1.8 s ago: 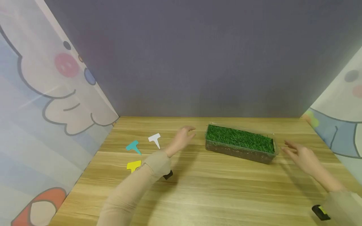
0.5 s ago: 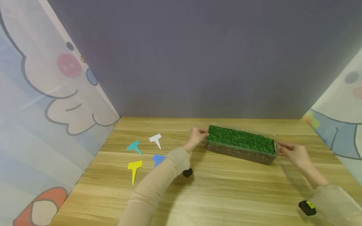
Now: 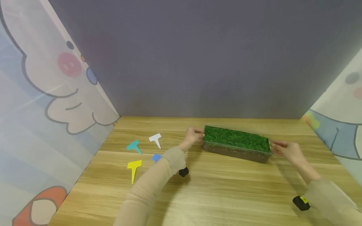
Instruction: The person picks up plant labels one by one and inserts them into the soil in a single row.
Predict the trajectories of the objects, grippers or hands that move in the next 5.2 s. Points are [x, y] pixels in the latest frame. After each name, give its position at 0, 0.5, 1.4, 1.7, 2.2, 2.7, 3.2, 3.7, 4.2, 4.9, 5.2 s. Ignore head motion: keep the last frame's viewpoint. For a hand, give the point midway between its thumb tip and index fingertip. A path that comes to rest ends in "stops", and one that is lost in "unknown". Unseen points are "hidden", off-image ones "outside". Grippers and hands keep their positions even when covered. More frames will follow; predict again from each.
white T-shaped plant label: [156, 139] [156, 139] [156, 139] [156, 139] [156, 139] [156, 139] [156, 139] [156, 139] [156, 139] [156, 139] [196, 104]
left hand: [205, 134] [204, 134] [202, 135] [200, 136] [200, 136] [200, 136] [199, 136] [199, 136] [192, 127] [183, 120] [179, 123]

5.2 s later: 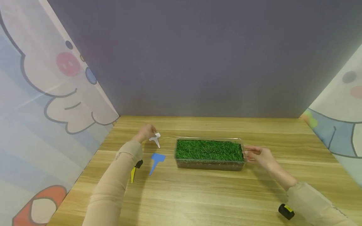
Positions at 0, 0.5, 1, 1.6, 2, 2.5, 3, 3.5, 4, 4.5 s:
white T-shaped plant label: [156, 137] [156, 137] [156, 137] [156, 137] [155, 137] [155, 137] [157, 135] [157, 133] [162, 128] [164, 124]
left hand: [154, 136] [155, 138] [154, 139] [154, 140] [152, 140] [152, 138] [154, 133] [155, 130] [160, 125] [163, 121]

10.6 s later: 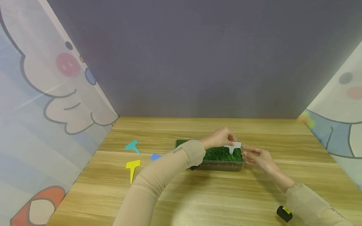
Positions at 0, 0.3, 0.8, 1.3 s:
left hand: [238, 147] [238, 146] [231, 143] [217, 142]

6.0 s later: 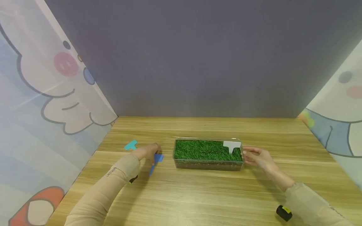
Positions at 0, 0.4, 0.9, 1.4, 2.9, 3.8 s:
blue T-shaped plant label: [157, 159] [157, 159] [156, 158] [155, 154] [169, 134] [183, 130]
left hand: [154, 163] [153, 163] [154, 159] [152, 154] [166, 134] [181, 129]

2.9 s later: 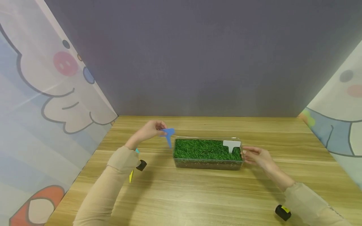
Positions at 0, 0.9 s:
blue T-shaped plant label: [168, 134] [182, 129]
left hand: [165, 134] [181, 128]

